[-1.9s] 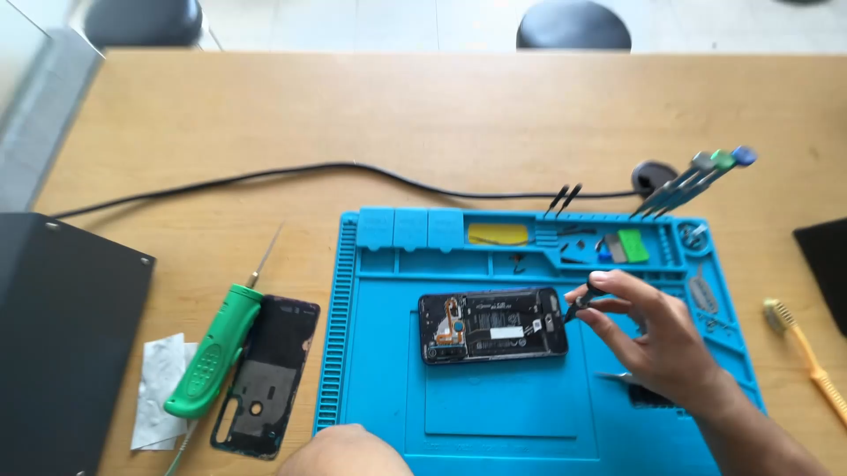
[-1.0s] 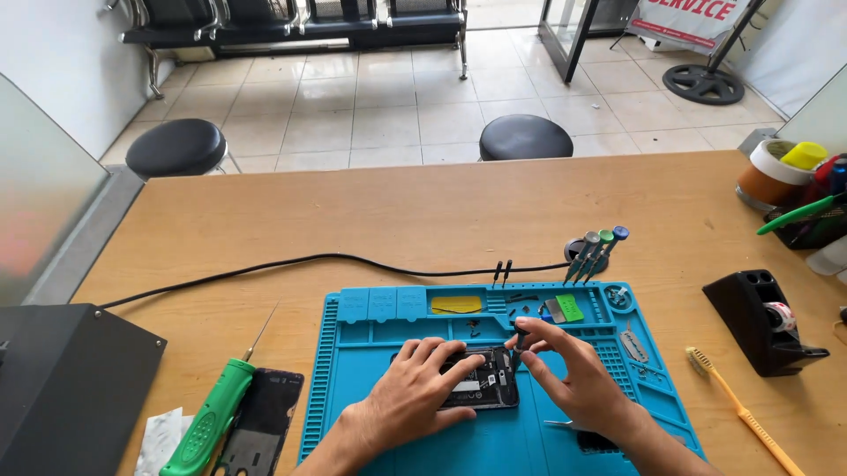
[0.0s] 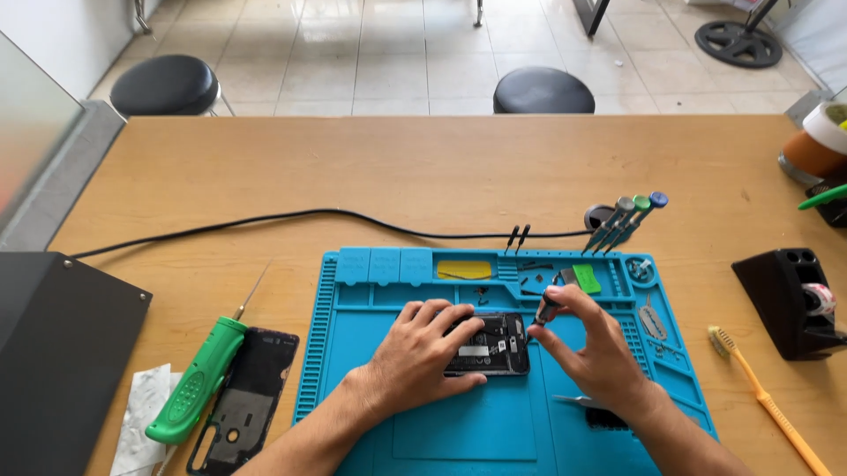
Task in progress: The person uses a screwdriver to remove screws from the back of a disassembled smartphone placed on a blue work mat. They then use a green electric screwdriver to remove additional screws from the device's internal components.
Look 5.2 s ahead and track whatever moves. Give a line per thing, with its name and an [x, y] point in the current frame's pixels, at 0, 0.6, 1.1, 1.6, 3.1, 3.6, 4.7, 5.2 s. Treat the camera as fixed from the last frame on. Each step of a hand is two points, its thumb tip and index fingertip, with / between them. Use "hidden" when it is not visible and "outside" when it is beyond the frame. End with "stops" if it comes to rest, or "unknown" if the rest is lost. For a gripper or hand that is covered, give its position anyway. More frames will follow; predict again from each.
precision screwdriver with black cap: [543, 315] [546, 307] [549, 308] [547, 305] [551, 307] [550, 306] [601, 284] [702, 275]
right hand: [535, 341]/[551, 289] [542, 324]/[556, 274] [541, 331]/[561, 282] [543, 328]/[559, 282] [542, 331]/[564, 283] [544, 327]/[563, 279] [592, 303]/[602, 258] [687, 292]/[689, 289]

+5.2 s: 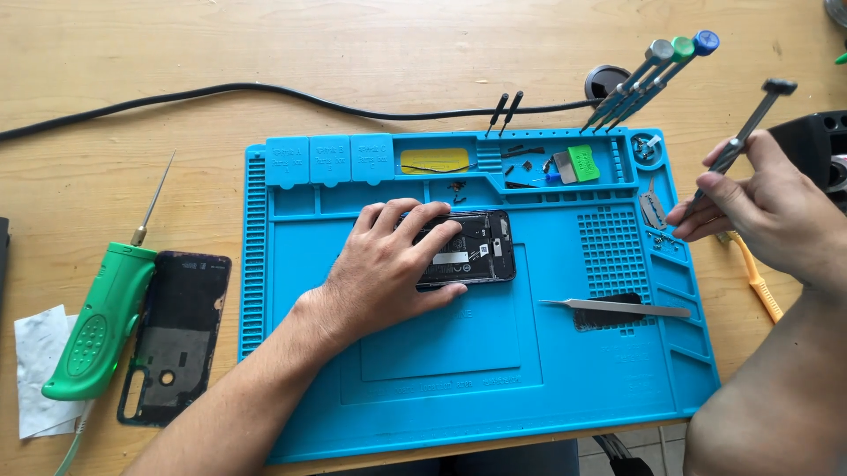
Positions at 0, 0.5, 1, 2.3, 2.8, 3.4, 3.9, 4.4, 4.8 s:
precision screwdriver with black cap: [731, 152] [747, 125] [550, 224] [528, 266] [536, 249] [528, 248] [527, 241] stops
right hand: [707, 174]/[709, 171] [708, 150]/[704, 140] [523, 263]/[573, 198] [506, 294]/[544, 256] [518, 277]/[546, 235] [514, 283]/[536, 238] [516, 278]/[537, 226] stops

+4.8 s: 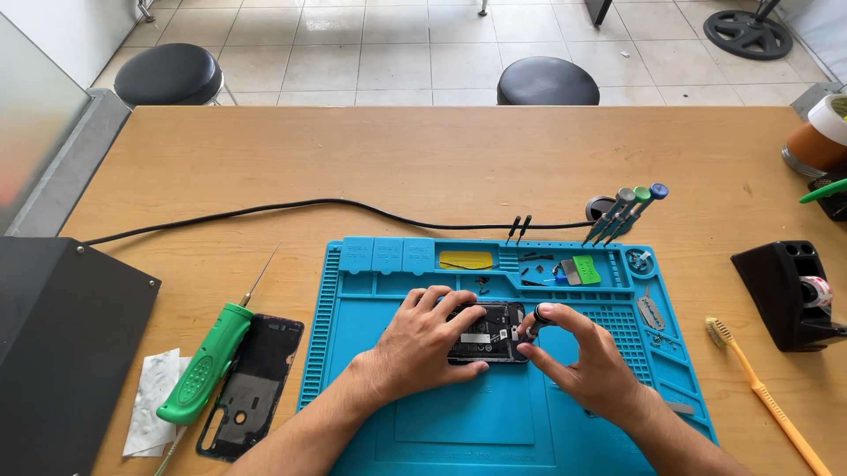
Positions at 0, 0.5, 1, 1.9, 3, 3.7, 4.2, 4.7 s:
left hand: [486, 371]/[483, 312] [479, 368]/[480, 317] [480, 367]/[481, 317] [487, 370]/[482, 313] [435, 281]/[432, 256] [442, 285]/[441, 269] [448, 293]/[446, 281] [449, 295]/[447, 284]
right hand: [530, 364]/[543, 313] [531, 353]/[546, 306] [529, 349]/[549, 302] [533, 358]/[556, 316] [542, 347]/[564, 318] [544, 338]/[560, 309] [535, 351]/[566, 314] [544, 339]/[560, 311]

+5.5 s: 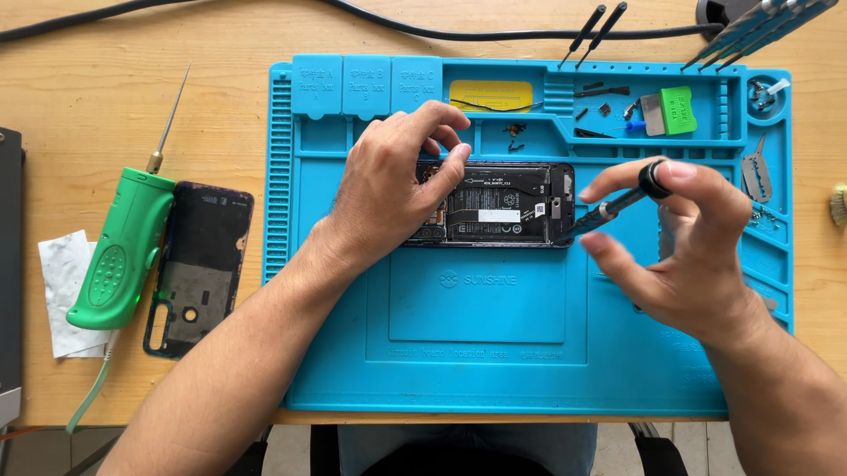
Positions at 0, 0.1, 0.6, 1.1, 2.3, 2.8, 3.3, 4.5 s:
precision screwdriver with black cap: [615, 206] [620, 211] [615, 205] [619, 204] [616, 208] [618, 198] [788, 147] [624, 135]
right hand: [589, 239]/[663, 181] [583, 239]/[670, 189] [601, 233]/[665, 187] [591, 249]/[669, 184] [601, 233]/[669, 186] [592, 233]/[667, 161] [804, 146]/[802, 119] [649, 156]/[643, 122]

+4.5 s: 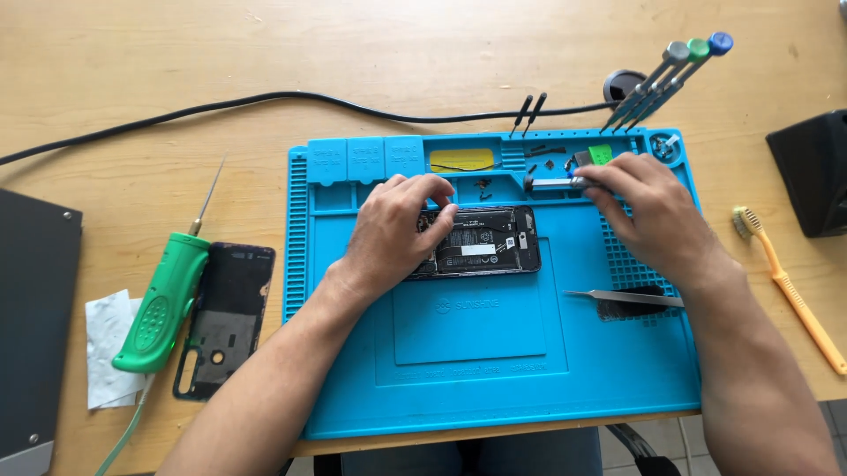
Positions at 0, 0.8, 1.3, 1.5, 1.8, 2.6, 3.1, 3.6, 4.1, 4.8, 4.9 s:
black smartphone with exposed internals: [468, 243] [470, 246] [473, 246] [471, 247] [472, 246] [472, 246] [472, 247] [474, 246] [520, 241] [506, 300] [504, 301]
precision screwdriver with black cap: [566, 184] [587, 141] [574, 176] [569, 164] [569, 169] [576, 167] stops
small blue-handled tool: hidden hidden [580, 191] [574, 174] [576, 178] [677, 133] [660, 130] [645, 127] stops
left hand: [455, 209]/[451, 198] [482, 290]/[464, 209] [484, 290]/[466, 215] [483, 291]/[467, 216] [484, 291]/[466, 216] [486, 293]/[469, 213] [486, 292]/[469, 212] [487, 295]/[465, 211] [533, 282]/[493, 188] [479, 231]/[476, 230] [478, 231]/[475, 231]
right hand: [587, 197]/[577, 173] [596, 154]/[595, 137] [579, 184]/[564, 168] [584, 178]/[567, 171] [580, 179]/[571, 174] [672, 125]/[670, 118] [657, 127]/[650, 124] [659, 120]/[680, 87] [527, 228]/[488, 201] [495, 294]/[468, 281] [492, 294]/[466, 277]

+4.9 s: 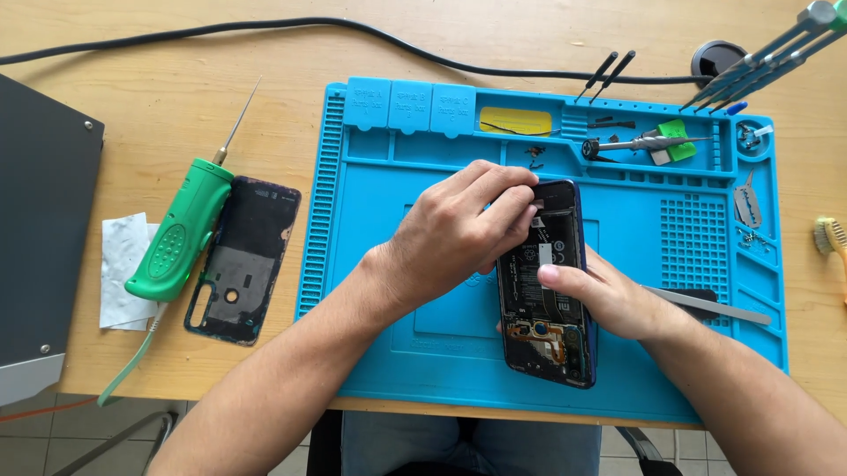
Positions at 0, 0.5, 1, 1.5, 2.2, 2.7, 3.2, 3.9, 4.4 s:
black smartphone with exposed internals: [545, 282] [548, 281] [560, 262] [607, 229] [599, 229] [592, 234] [596, 230] [608, 212] [602, 214]
left hand: [533, 199]/[528, 199] [517, 200]/[511, 208] [521, 191]/[526, 191] [556, 271]/[573, 263] [552, 304]/[577, 263] [534, 321]/[567, 266] [543, 311]/[572, 264] [556, 309]/[569, 249] [567, 324]/[575, 247]
right hand: [533, 271]/[502, 250] [528, 279]/[502, 246] [580, 221]/[509, 221] [652, 199]/[614, 129] [636, 201]/[599, 147] [614, 207]/[605, 137] [625, 207]/[585, 156] [669, 181]/[570, 169] [643, 192]/[589, 184]

